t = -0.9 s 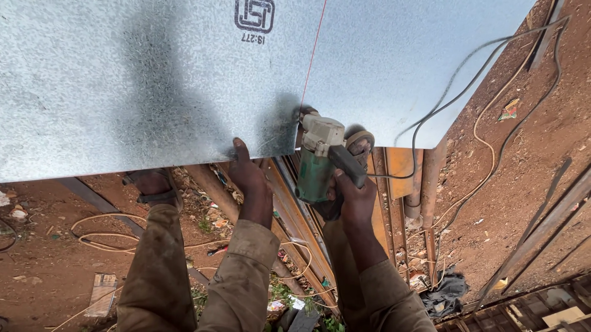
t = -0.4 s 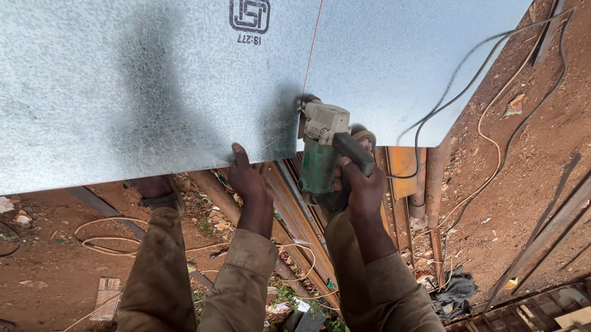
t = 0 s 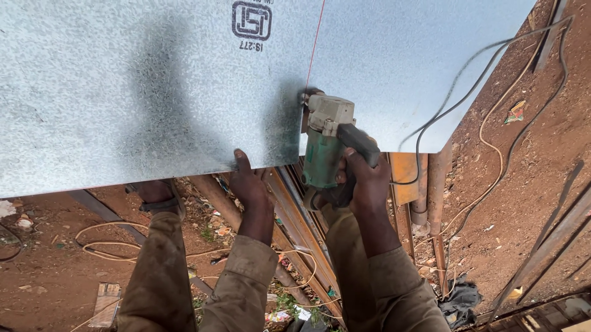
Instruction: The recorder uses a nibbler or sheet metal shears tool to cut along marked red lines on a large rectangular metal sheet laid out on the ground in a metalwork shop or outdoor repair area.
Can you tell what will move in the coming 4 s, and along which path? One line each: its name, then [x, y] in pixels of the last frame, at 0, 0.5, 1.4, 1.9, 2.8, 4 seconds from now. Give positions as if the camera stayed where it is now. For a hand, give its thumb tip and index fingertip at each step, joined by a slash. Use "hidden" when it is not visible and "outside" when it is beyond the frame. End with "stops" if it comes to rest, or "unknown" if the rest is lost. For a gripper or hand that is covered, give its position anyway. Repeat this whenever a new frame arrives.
green electric sheet metal shears: [329, 146] [329, 121] [340, 70] [348, 40] [336, 35] [332, 34]
large galvanized metal sheet with stamped logo: [162, 53] [154, 45] [142, 40] [123, 33] outside [147, 4]
left hand: [238, 153]/[246, 154] [240, 156]/[246, 153] [248, 165]/[261, 176] [246, 170]/[253, 166] [208, 155]/[213, 158] [178, 144]/[189, 143]
right hand: [350, 151]/[348, 149] [354, 122]/[350, 122] [369, 58]/[363, 68] [382, 21]/[375, 35] [350, 23]/[344, 37] [353, 26]/[346, 32]

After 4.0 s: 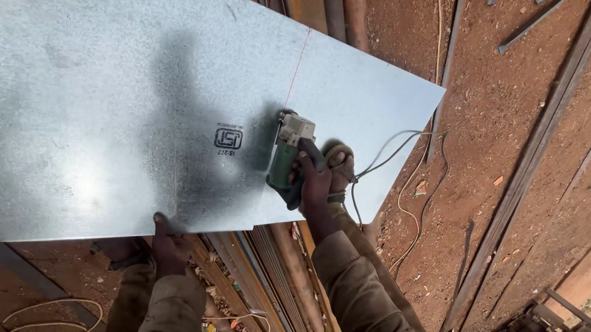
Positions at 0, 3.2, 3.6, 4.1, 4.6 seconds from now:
green electric sheet metal shears: [290, 157] [319, 90] [311, 94] [305, 90] [311, 90]
large galvanized metal sheet with stamped logo: [143, 106] hidden [159, 121] [150, 108] [150, 108]
right hand: [303, 154]/[299, 156] [341, 85]/[336, 89] [329, 88]/[325, 91] [327, 83]/[321, 92] [324, 88]/[323, 94]

